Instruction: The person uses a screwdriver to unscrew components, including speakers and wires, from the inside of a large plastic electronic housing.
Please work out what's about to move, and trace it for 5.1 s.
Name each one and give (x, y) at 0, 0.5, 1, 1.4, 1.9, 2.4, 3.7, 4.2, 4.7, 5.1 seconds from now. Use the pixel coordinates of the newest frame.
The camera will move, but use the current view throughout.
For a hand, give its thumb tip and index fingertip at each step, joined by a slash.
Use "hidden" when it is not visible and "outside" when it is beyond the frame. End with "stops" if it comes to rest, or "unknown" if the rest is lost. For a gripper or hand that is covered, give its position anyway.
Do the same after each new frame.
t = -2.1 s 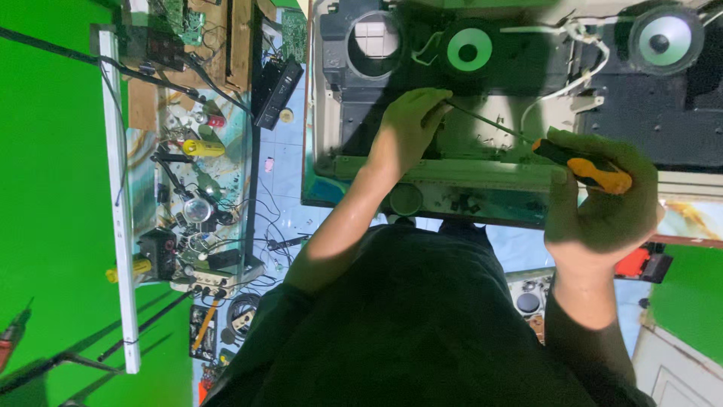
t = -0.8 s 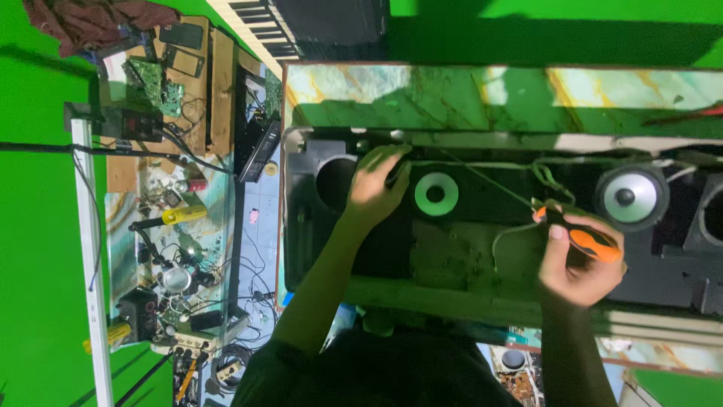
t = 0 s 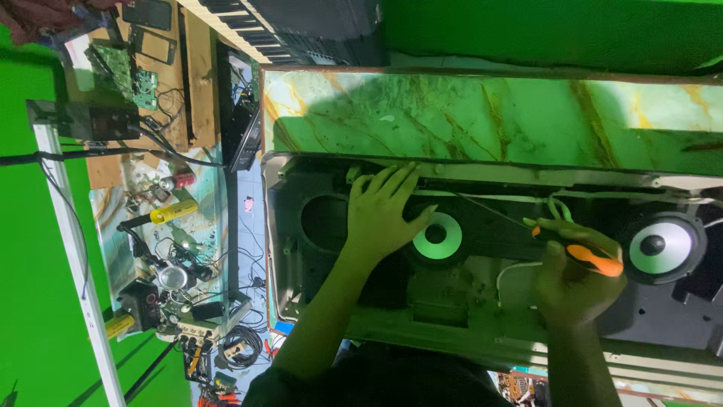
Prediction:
orange and black screwdriver: (550, 236) (517, 231) (505, 234) (485, 207) (468, 192) (467, 201) (474, 208) (458, 225) (454, 220) (456, 217)
left hand: (431, 210)/(415, 174) (431, 210)/(415, 176) (430, 210)/(419, 176) (433, 211)/(447, 176) (441, 197)/(457, 178) (448, 206)/(463, 172) (423, 204)/(416, 212) (443, 226)/(452, 200) (420, 212)/(424, 202) (419, 210)/(427, 204)
right hand: (552, 239)/(568, 234) (514, 233)/(528, 222) (499, 233)/(507, 217) (473, 221)/(478, 193) (459, 207)/(484, 173) (448, 208)/(464, 190) (455, 223)/(467, 184) (448, 235)/(458, 206) (443, 254)/(457, 201) (456, 218)/(455, 198)

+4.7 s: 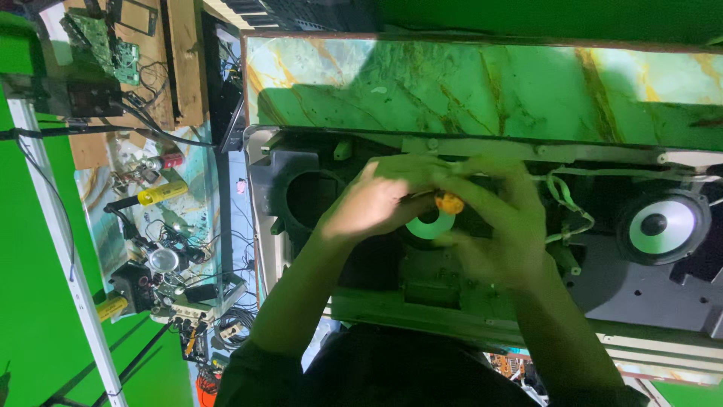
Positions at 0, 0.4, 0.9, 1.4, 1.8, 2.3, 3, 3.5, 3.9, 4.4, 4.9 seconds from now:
orange and black screwdriver: (447, 202) (450, 200) (476, 191) (471, 205) (476, 200) (483, 195) (475, 194) (473, 202) (479, 187) (481, 186) (486, 186)
left hand: (414, 195)/(418, 184) (413, 193)/(422, 186) (439, 197)/(456, 180) (463, 205)/(480, 182) (446, 211)/(463, 192) (452, 196)/(475, 174) (462, 193)/(473, 166) (462, 204)/(473, 177) (459, 192)/(474, 160) (463, 198)/(478, 166) (461, 199)/(483, 169)
right hand: (433, 238)/(449, 182) (448, 200)/(446, 178) (470, 203)/(491, 177) (469, 217)/(481, 185) (469, 227)/(456, 208) (476, 208)/(494, 165) (459, 217)/(477, 170) (463, 203)/(482, 173) (468, 192)/(490, 154) (468, 198)/(521, 168) (471, 203)/(525, 155)

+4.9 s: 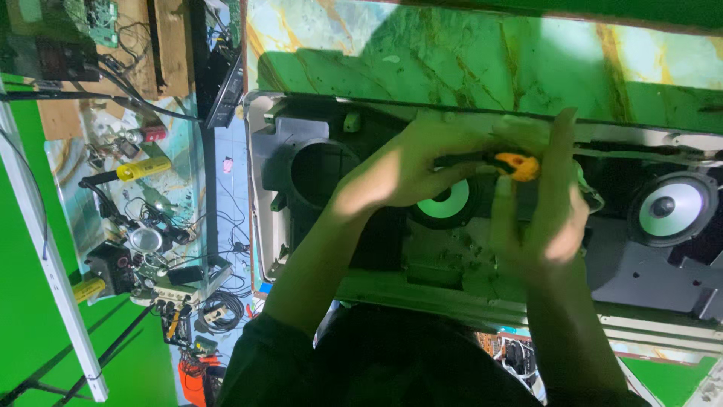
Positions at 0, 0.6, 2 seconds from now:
orange and black screwdriver: (508, 163) (508, 159) (714, 350)
left hand: (479, 177)/(504, 145) (482, 181)/(502, 142) (475, 213)/(477, 170)
right hand: (491, 181)/(556, 128) (501, 168)/(534, 140) outside

